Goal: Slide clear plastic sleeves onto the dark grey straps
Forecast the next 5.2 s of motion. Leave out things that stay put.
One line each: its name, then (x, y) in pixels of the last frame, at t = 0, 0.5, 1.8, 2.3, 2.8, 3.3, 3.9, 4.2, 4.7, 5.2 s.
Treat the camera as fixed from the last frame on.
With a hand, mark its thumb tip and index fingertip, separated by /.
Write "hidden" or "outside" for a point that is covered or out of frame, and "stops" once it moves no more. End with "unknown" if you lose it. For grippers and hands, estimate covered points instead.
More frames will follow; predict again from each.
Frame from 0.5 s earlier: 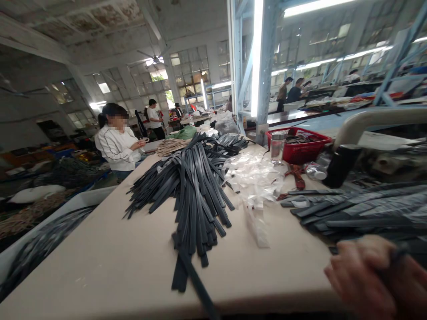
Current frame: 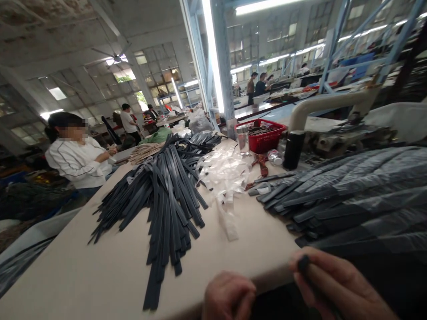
dark grey strap: (306, 267) (279, 291) (232, 252) (241, 247) (219, 299) outside outside outside outside outside
clear plastic sleeve: (229, 218) (228, 221) (230, 263) (204, 259) hidden outside outside outside outside outside
left hand: (254, 290)/(259, 293) (231, 237)/(230, 241) (245, 288)/(249, 288) (176, 276)/(181, 285) outside outside outside outside outside outside
right hand: (301, 262)/(297, 280) (278, 287)/(276, 308) (228, 250)/(224, 253) (236, 244)/(230, 245) (215, 295)/(216, 308) outside outside outside outside outside

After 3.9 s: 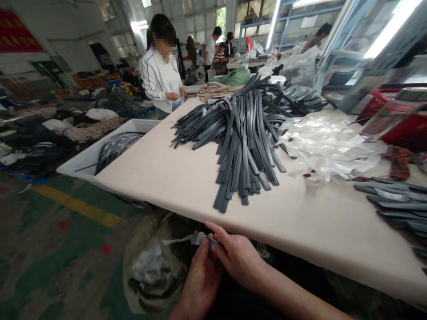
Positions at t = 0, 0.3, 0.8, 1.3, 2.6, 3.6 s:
dark grey strap: (211, 243) (216, 246) (224, 248) (222, 250) (223, 249) (248, 264)
clear plastic sleeve: (187, 239) (172, 241) (183, 235) (201, 241) (206, 244) (215, 241)
left hand: (206, 239)/(212, 237) (192, 235)/(193, 232) (209, 241)/(212, 239) (216, 244)/(221, 242) (232, 252)/(239, 248) (228, 244)/(234, 241)
right hand: (216, 246)/(206, 225) (231, 251)/(217, 228) (243, 249)/(229, 232) (244, 251)/(231, 233) (249, 256)/(235, 238) (289, 291)/(268, 290)

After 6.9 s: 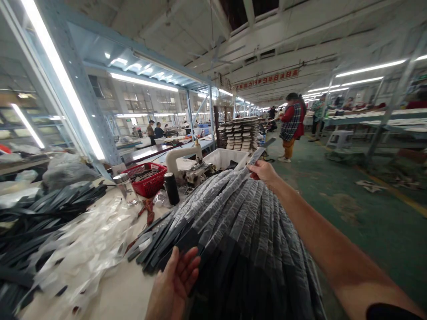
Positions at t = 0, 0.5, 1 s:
left hand: (183, 251)/(186, 251) outside/(163, 308) unknown
right hand: (246, 166)/(247, 168) (243, 171)/(249, 169) outside

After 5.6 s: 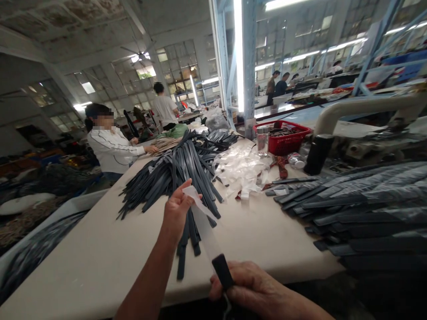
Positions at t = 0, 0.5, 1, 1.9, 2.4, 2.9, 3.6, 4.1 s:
dark grey strap: (223, 274) (237, 243) (235, 246) (267, 279) (250, 266) (169, 315) outside outside
clear plastic sleeve: (204, 224) (212, 218) (221, 247) (231, 229) (235, 235) (123, 290) outside outside
left hand: (195, 193)/(190, 181) (206, 230)/(207, 238) (235, 264)/(239, 270) (235, 239)/(235, 243) (244, 260)/(245, 261) (155, 314)/(156, 304) outside outside
right hand: (229, 287)/(213, 300) (234, 238)/(221, 239) (232, 240)/(221, 242) (280, 296)/outside (269, 292)/(257, 288) outside/(194, 288) outside outside/(177, 311)

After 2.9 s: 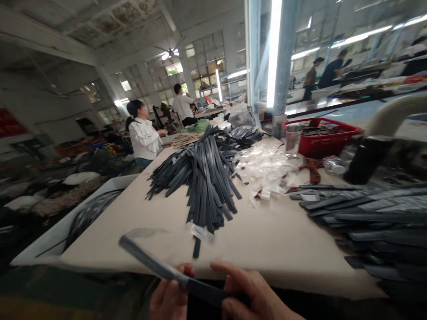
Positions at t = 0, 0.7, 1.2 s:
dark grey strap: (187, 283) (178, 311) (184, 300)
clear plastic sleeve: (152, 253) (157, 301) (169, 295)
left hand: (176, 278)/(176, 272) (173, 309)/(179, 305) (187, 303)/(196, 299)
right hand: (226, 304)/(210, 267) (195, 312)/(183, 292) (199, 307)/(192, 284)

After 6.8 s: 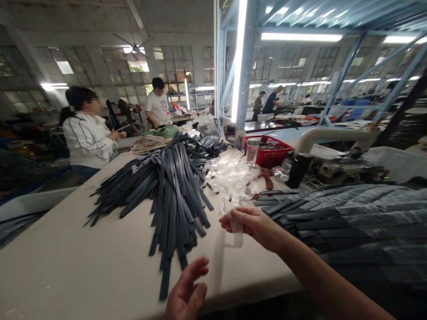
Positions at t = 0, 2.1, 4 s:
right hand: (230, 209)/(221, 220) (167, 228)/(165, 236) (160, 246)/(153, 240)

